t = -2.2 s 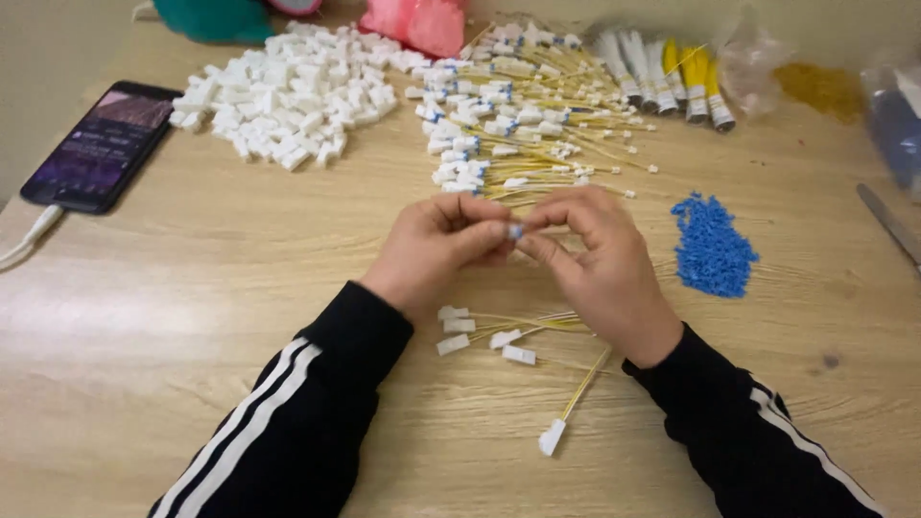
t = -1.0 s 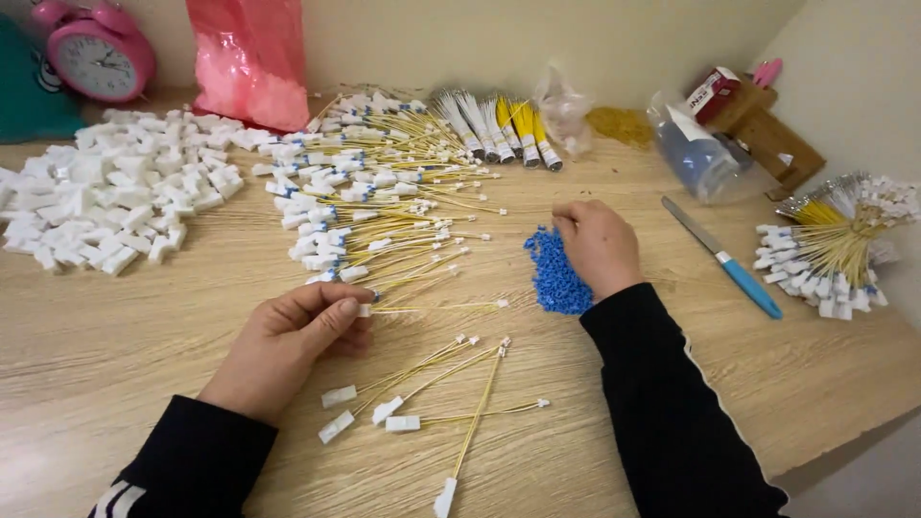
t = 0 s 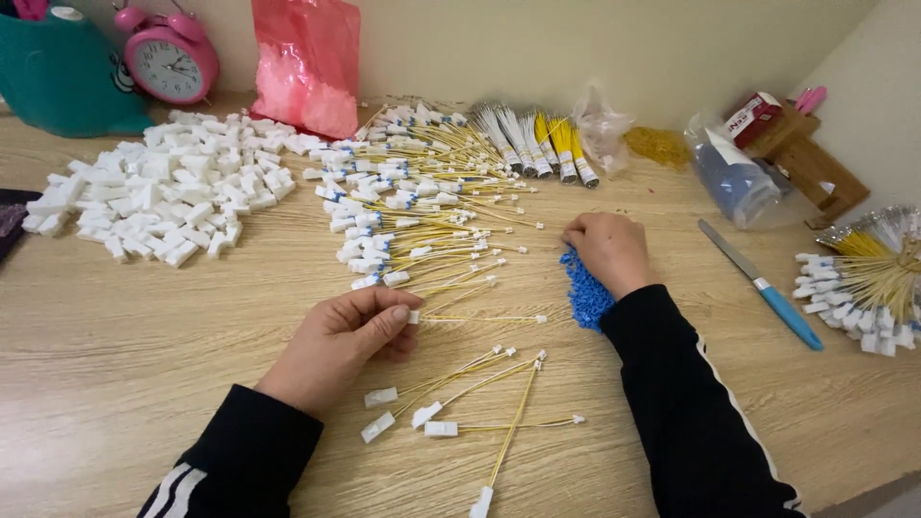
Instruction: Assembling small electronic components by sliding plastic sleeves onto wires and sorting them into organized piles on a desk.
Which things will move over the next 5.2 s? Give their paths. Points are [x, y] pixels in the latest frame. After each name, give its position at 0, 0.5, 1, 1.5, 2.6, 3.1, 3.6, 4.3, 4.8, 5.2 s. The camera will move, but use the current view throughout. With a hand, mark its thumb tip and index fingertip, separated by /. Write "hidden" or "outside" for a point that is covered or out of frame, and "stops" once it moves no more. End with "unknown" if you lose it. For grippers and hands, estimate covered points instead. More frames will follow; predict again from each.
yellow wire with white connector: [468, 319] [466, 319] [469, 319] [440, 320] [399, 315] [404, 320] [403, 312] [402, 312] [413, 328] [416, 335]
small blue plastic clip: hidden hidden hidden hidden [404, 309] [409, 314] [415, 308] [415, 309] [426, 328] [428, 335]
left hand: [402, 312]/[415, 304] [401, 312]/[416, 306] [403, 313]/[417, 304] [403, 313]/[416, 300] [402, 311]/[403, 307] [403, 318]/[407, 312] [396, 304]/[397, 283] [392, 297]/[402, 285] [400, 319]/[404, 306] [406, 331]/[405, 319]
right hand: [570, 234]/[571, 234] [549, 248]/[540, 240] [541, 256]/[543, 253] [466, 285]/[470, 283] [412, 314]/[404, 308] [413, 316]/[405, 309] [417, 315]/[411, 305] [419, 318]/[411, 306] [426, 332]/[421, 317] [424, 339]/[422, 327]

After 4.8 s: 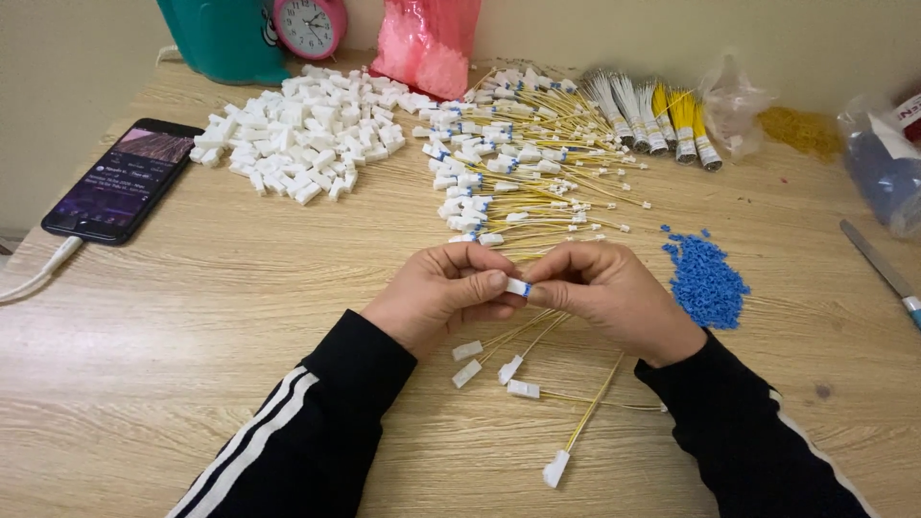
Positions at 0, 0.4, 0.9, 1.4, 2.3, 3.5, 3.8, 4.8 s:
yellow wire with white connector: [518, 288] [520, 295] [508, 267] hidden hidden hidden hidden hidden
yellow wire with white connector: [498, 338] [498, 338] [498, 338] [510, 290] [582, 297] [513, 269] [511, 272] [511, 281]
left hand: [503, 279]/[506, 267] [507, 291]/[506, 280] [485, 255]/[492, 226] [507, 264]/[511, 271] [513, 294]/[514, 285] [500, 269]/[504, 255] [500, 271]/[504, 258] [511, 284]/[516, 278]
right hand: [527, 294]/[523, 279] [526, 301]/[525, 289] [504, 348]/[506, 337] [530, 299]/[527, 294] [672, 217]/[670, 221] [519, 277]/[517, 263] [516, 274]/[516, 262] [513, 290]/[524, 279]

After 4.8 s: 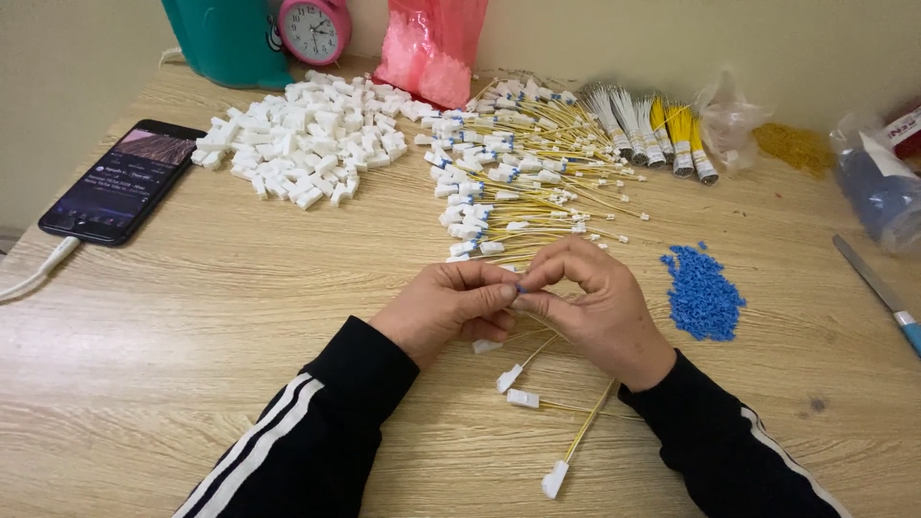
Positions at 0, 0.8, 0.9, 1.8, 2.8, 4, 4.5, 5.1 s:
yellow wire with white connector: [514, 291] [510, 293] [511, 293] [511, 280] [508, 280] [526, 275] [519, 272] hidden
yellow wire with white connector: [515, 337] [515, 337] [515, 337] [515, 337] [515, 337] [515, 337] [499, 331] [552, 296]
left hand: [511, 293]/[516, 287] [506, 291]/[513, 289] [500, 282]/[508, 274] [495, 264]/[498, 263] [494, 272]/[494, 265] [489, 272]/[489, 262] [484, 249]/[485, 229] [500, 285]/[506, 276]
right hand: [514, 299]/[524, 288] [515, 299]/[510, 282] [513, 297]/[514, 278] [518, 291]/[518, 280] [518, 291]/[512, 276] [547, 273]/[544, 263] [512, 335]/[526, 328] [696, 214]/[678, 200]

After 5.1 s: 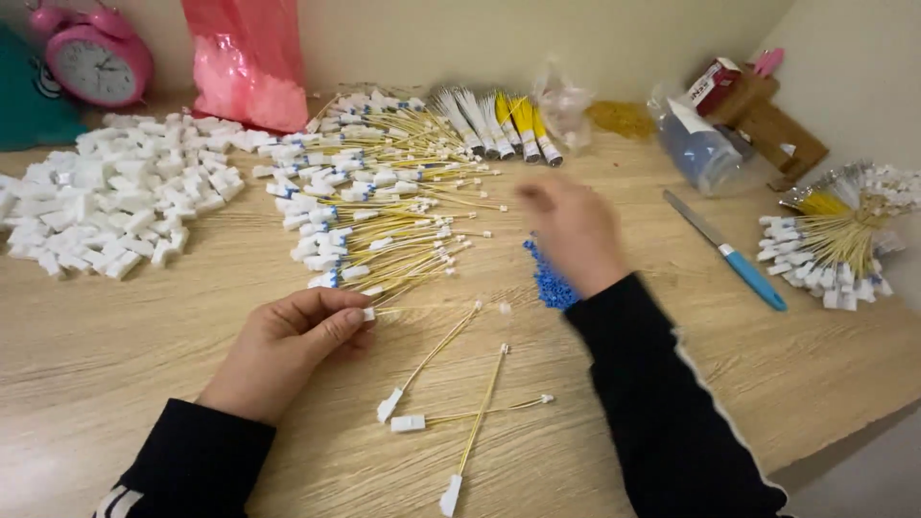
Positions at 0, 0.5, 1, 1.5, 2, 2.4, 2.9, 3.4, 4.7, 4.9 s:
yellow wire with white connector: [429, 308] [439, 301] [385, 292] [349, 311] [352, 307] [357, 315] [353, 318] [361, 332] hidden hidden
yellow wire with white connector: [430, 357] [430, 357] [430, 357] [430, 357] [430, 357] [430, 357] [430, 357] [430, 357] [404, 323] [404, 323]
small blue plastic clip: hidden hidden hidden [366, 303] [383, 298] [378, 307] [376, 311] [378, 325] hidden hidden
left hand: [356, 317]/[365, 304] [359, 315]/[374, 303] [350, 311]/[359, 290] [353, 307]/[356, 297] [351, 306]/[354, 294] [356, 312]/[361, 300] [352, 310]/[354, 301] [361, 326]/[358, 317] [375, 329]/[384, 320] [374, 335]/[385, 323]
right hand: [534, 204]/[518, 193] [562, 221]/[569, 226] [443, 257]/[428, 233] [367, 304]/[364, 306] [380, 306]/[373, 294] [369, 319]/[367, 299] [375, 312]/[362, 304] [375, 323]/[370, 311] [411, 328]/[418, 320] [415, 324]/[422, 315]

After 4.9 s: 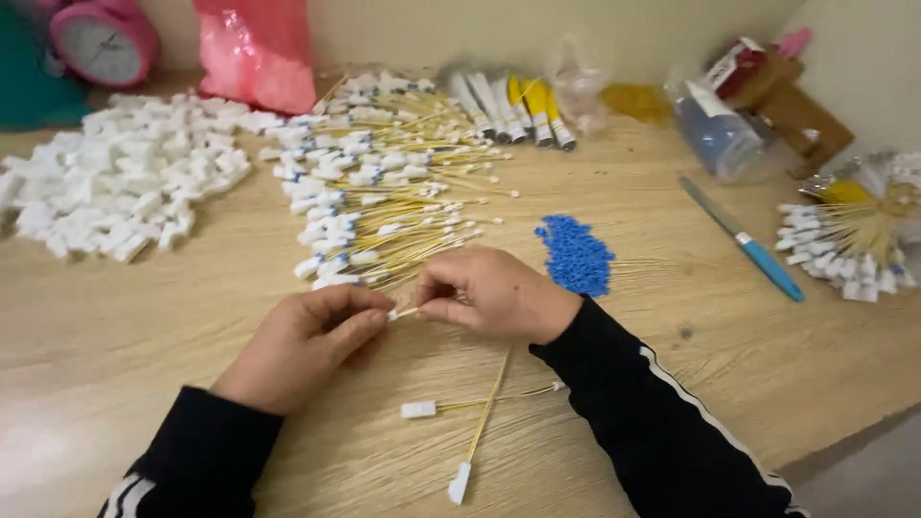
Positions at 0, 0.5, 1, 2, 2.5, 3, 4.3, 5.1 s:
yellow wire with white connector: [410, 311] [427, 296] [432, 307] [433, 322] [429, 330] [431, 333] [357, 306] [350, 312]
small blue plastic clip: hidden hidden hidden [493, 219] [414, 288] [405, 287] [384, 296] [379, 302]
left hand: [379, 323]/[391, 311] [380, 321]/[379, 299] [382, 320]/[385, 303] [378, 319]/[386, 300] [377, 318]/[386, 301] [377, 320]/[385, 303] [373, 303]/[370, 286] [367, 304]/[365, 294]
right hand: [421, 313]/[428, 304] [543, 224]/[545, 221] [548, 202]/[549, 201] [498, 221]/[492, 207] [421, 304]/[409, 276] [411, 290]/[405, 275] [386, 302]/[368, 279] [383, 308]/[367, 299]

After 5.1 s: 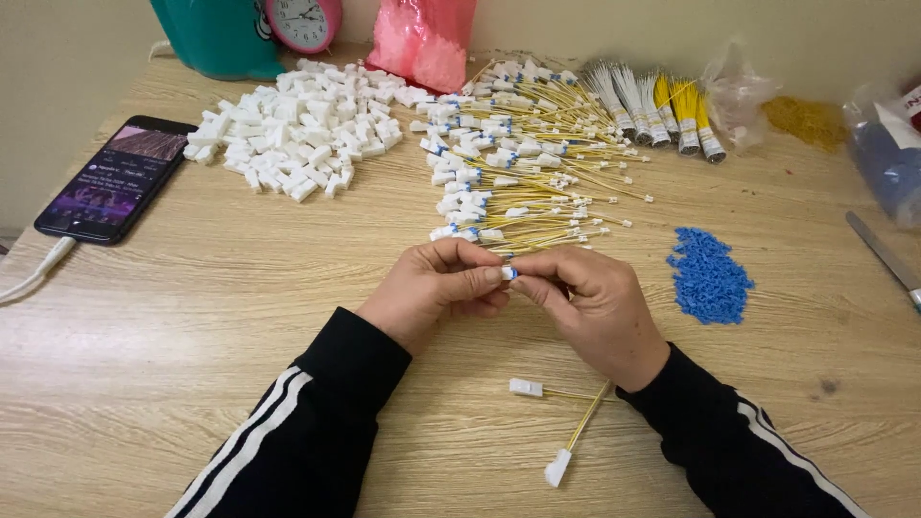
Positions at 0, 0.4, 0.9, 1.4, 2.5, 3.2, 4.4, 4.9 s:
yellow wire with white connector: [507, 273] [506, 277] [514, 298] [512, 263] hidden hidden hidden hidden
yellow wire with white connector: [570, 394] [570, 394] [570, 394] [570, 394] [556, 272] [602, 294] [567, 314] [563, 315]
small blue plastic clip: [514, 273] [512, 277] [519, 298] hidden hidden hidden hidden hidden
left hand: [500, 274]/[497, 265] [495, 279]/[495, 267] [506, 304]/[501, 288] [473, 259]/[478, 236] [482, 281]/[490, 259] [499, 282]/[509, 266] [490, 279]/[508, 267] [489, 278]/[508, 268]
right hand: [521, 279]/[508, 268] [516, 287]/[508, 276] [519, 301]/[520, 284] [544, 340]/[543, 314] [560, 291]/[555, 293] [673, 262]/[684, 259] [597, 249]/[590, 243] [587, 260]/[583, 254]

